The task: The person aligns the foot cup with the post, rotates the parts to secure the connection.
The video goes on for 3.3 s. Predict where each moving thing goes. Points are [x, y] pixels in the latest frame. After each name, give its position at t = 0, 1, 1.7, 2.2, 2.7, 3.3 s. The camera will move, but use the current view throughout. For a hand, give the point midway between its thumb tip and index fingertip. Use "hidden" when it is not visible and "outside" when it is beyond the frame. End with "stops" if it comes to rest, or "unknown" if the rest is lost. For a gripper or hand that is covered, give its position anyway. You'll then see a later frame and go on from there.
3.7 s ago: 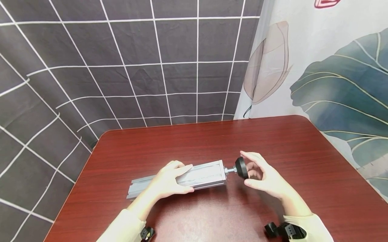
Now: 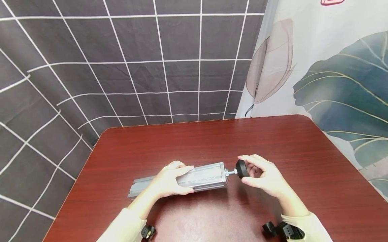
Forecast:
black foot cup with threaded stem: [241, 170] [241, 170] [241, 171] [236, 171] [233, 171] [233, 173]

